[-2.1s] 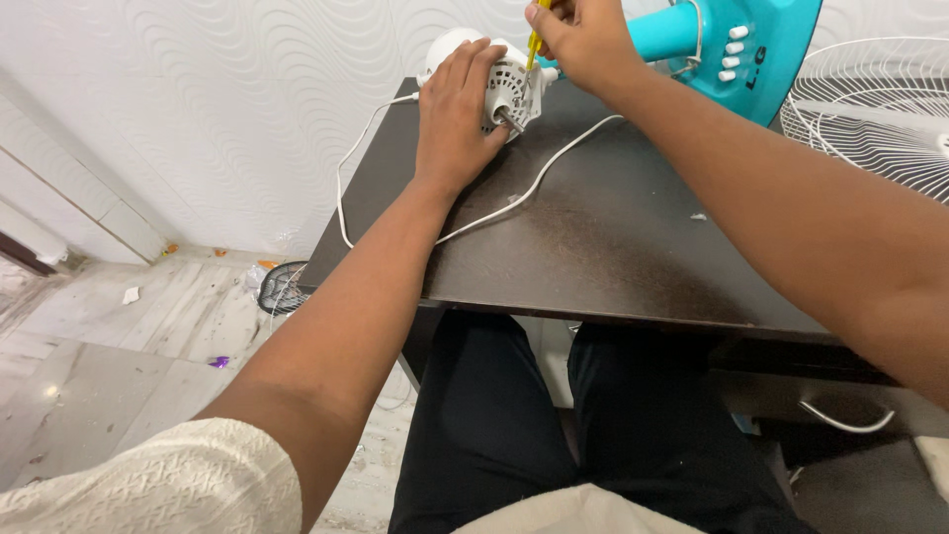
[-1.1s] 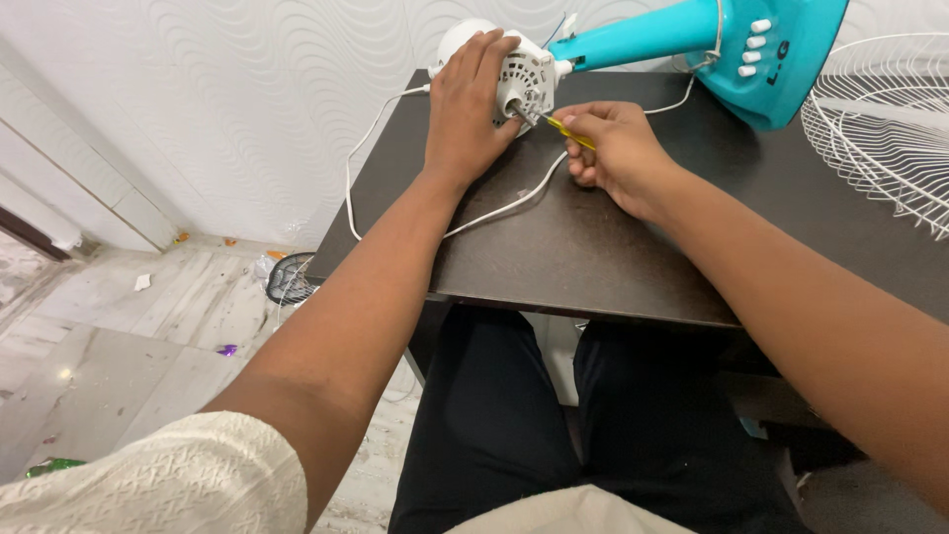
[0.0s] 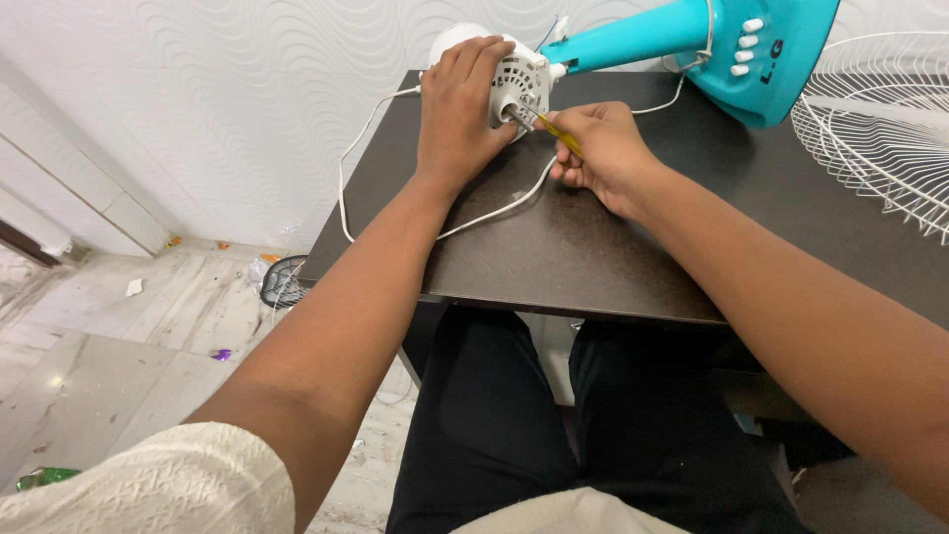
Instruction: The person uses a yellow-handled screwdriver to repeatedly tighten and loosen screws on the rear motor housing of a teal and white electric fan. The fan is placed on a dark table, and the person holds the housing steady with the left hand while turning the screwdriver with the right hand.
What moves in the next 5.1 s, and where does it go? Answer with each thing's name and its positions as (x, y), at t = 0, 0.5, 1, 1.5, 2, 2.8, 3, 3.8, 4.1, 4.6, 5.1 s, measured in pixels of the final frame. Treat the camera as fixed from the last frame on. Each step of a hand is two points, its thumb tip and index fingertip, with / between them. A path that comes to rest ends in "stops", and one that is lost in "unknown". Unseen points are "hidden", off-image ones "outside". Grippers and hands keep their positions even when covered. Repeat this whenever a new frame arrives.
yellow-handled screwdriver: (556, 131) (556, 126) (550, 127) (557, 120) (555, 120) (564, 121) (557, 121) (567, 86) (541, 87) stops
right hand: (552, 112)/(536, 131) (554, 111)/(538, 126) (550, 115)/(539, 125) (544, 120)/(553, 111) (543, 126)/(550, 112) (545, 115)/(547, 112) (547, 130)/(547, 107) (540, 109)/(554, 99) (525, 104)/(538, 96) stops

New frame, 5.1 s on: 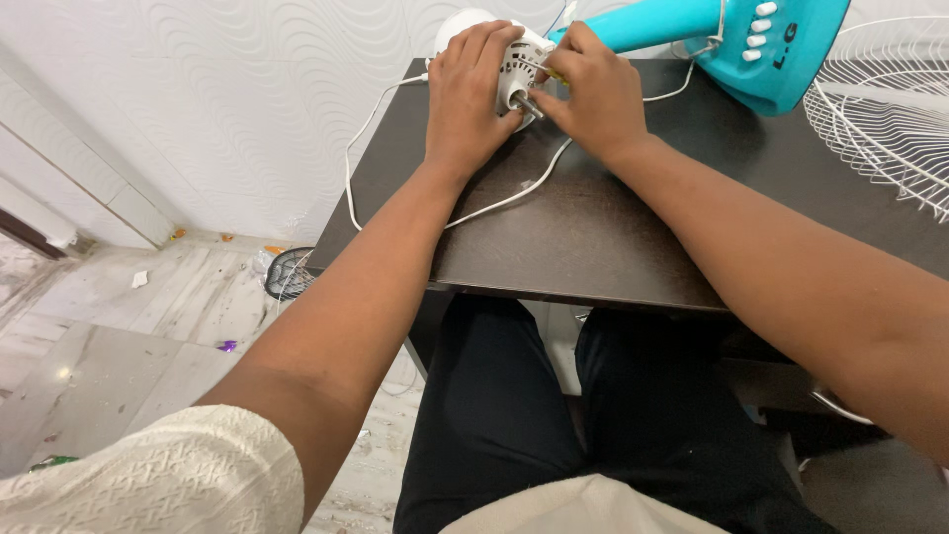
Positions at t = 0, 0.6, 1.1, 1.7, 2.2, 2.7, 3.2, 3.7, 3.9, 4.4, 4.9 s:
yellow-handled screwdriver: (550, 71) (546, 78) (548, 79) (559, 78) (564, 103) (560, 101) (562, 106) (572, 104) (558, 95) (581, 71) (579, 43)
right hand: (533, 95)/(548, 81) (532, 91)/(545, 79) (532, 94)/(543, 77) (544, 97)/(540, 79) (579, 98)/(557, 101) (565, 96)/(550, 117) (565, 94)/(549, 115) (558, 111)/(560, 90) (561, 89)/(567, 98) (568, 81)/(579, 65) (586, 38)/(575, 34)

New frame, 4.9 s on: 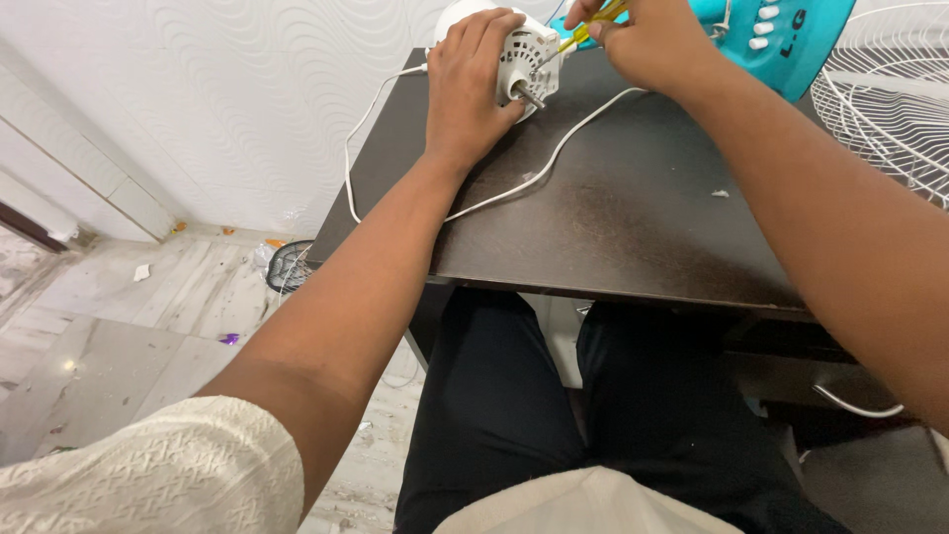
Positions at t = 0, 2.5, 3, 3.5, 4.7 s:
yellow-handled screwdriver: (581, 33) (547, 27) hidden hidden (580, 99)
right hand: (589, 27)/(577, 23) (560, 9)/(569, 22) unknown

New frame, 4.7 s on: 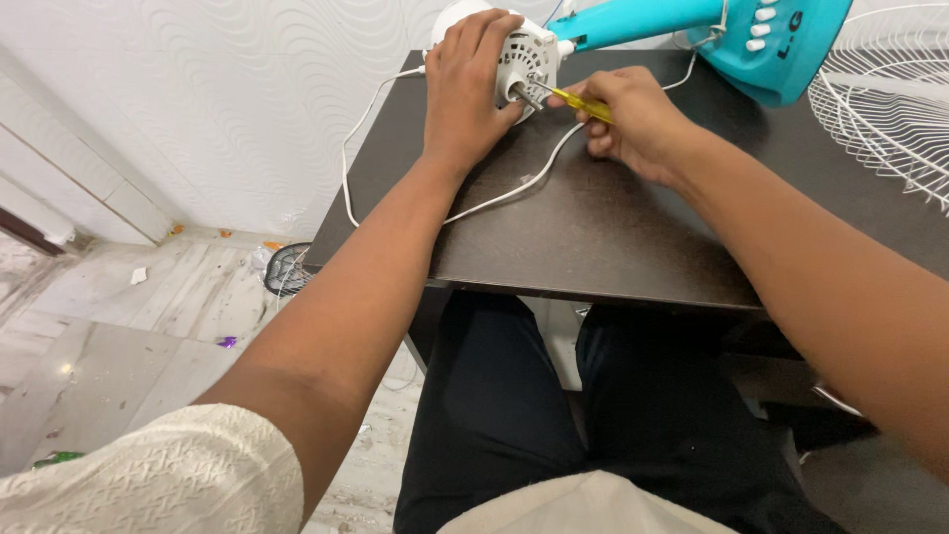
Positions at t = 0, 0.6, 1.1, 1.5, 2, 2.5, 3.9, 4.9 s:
yellow-handled screwdriver: (575, 101) (558, 95) (568, 94) (556, 91) (577, 69) (558, 26) (541, 19) (563, 31)
right hand: (580, 86)/(556, 103) (562, 90)/(546, 109) (557, 106)/(558, 92) (560, 90)/(559, 97) (559, 77)/(574, 60) (575, 12)/(588, 22) outside/(555, 5) (534, 93)/(546, 68)

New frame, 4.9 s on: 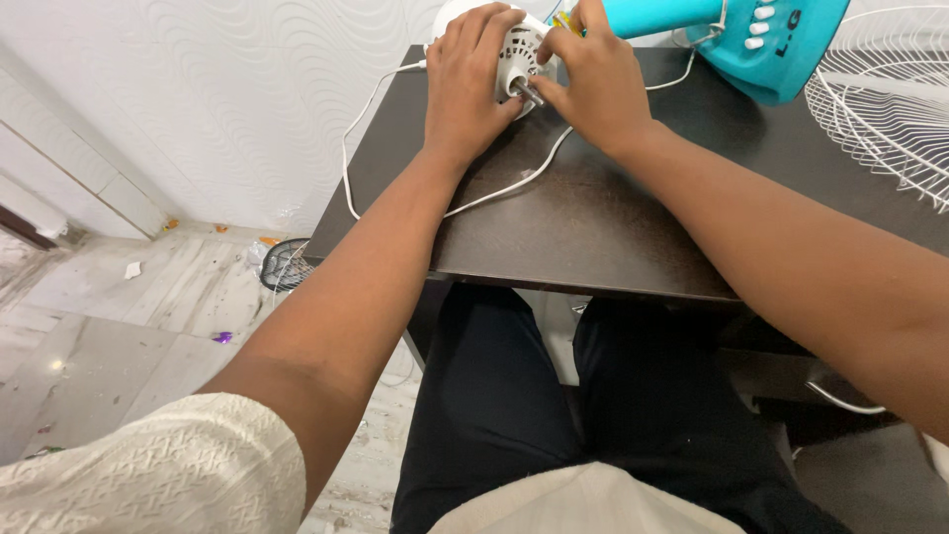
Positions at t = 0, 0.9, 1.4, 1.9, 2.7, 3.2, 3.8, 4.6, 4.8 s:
yellow-handled screwdriver: (565, 22) (612, 58) (700, 144) (698, 121) (703, 147) outside outside (843, 23) (684, 62)
small metal screw: hidden (564, 58) (674, 67) (655, 82) (654, 83) hidden hidden hidden hidden
left hand: (525, 99)/(517, 17) (518, 93)/(526, 15) (665, 68)/(665, 53) (645, 84)/(650, 68) (648, 88)/(652, 76) (677, 96)/(682, 66) (674, 97)/(678, 68) (619, 48)/(624, 13) (559, 83)/outside
right hand: (535, 85)/(547, 59) (567, 69)/(577, 59) (670, 74)/(666, 85) (654, 91)/(654, 89) (658, 83)/(655, 91) outside (906, 132)/(903, 121) outside (678, 24)/outside

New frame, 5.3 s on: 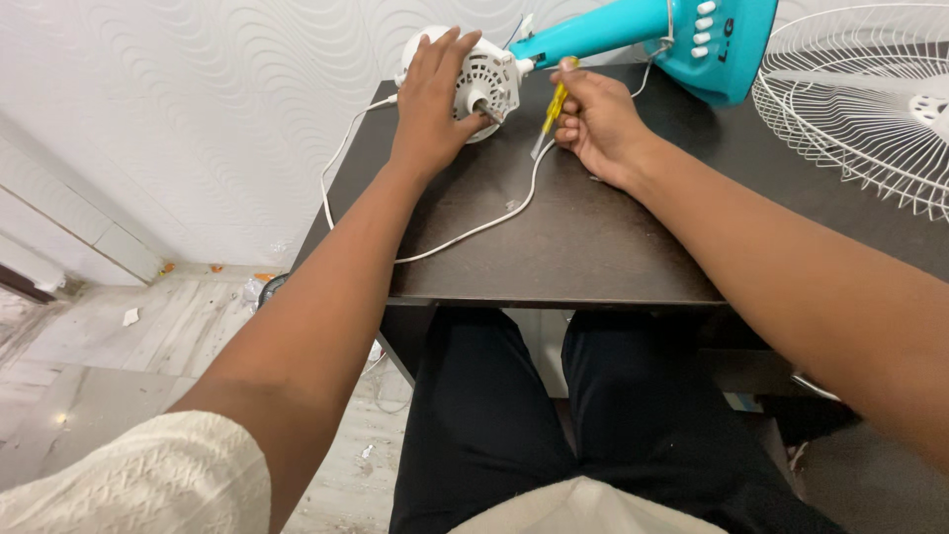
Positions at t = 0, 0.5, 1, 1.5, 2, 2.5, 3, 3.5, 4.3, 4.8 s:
yellow-handled screwdriver: (555, 108) (520, 90) (510, 102) (511, 101) (527, 101) (525, 99) (525, 100) (526, 94) (521, 96) (512, 109)
left hand: (490, 123)/(473, 35) (496, 123)/(469, 40) (503, 127)/(475, 48) (504, 127)/(475, 50) (505, 128)/(476, 48) (507, 127)/(476, 50) (505, 127)/(476, 51) (506, 129)/(478, 50) (508, 84)/(511, 104) (505, 85)/(512, 100)
right hand: (564, 58)/(556, 85) (530, 94)/(520, 88) (518, 105)/(506, 101) (519, 101)/(507, 98) (517, 99)/(508, 92) (513, 105)/(508, 87) (509, 105)/(510, 91) (507, 92)/(513, 84) (524, 104)/(522, 70) (524, 104)/(527, 106)

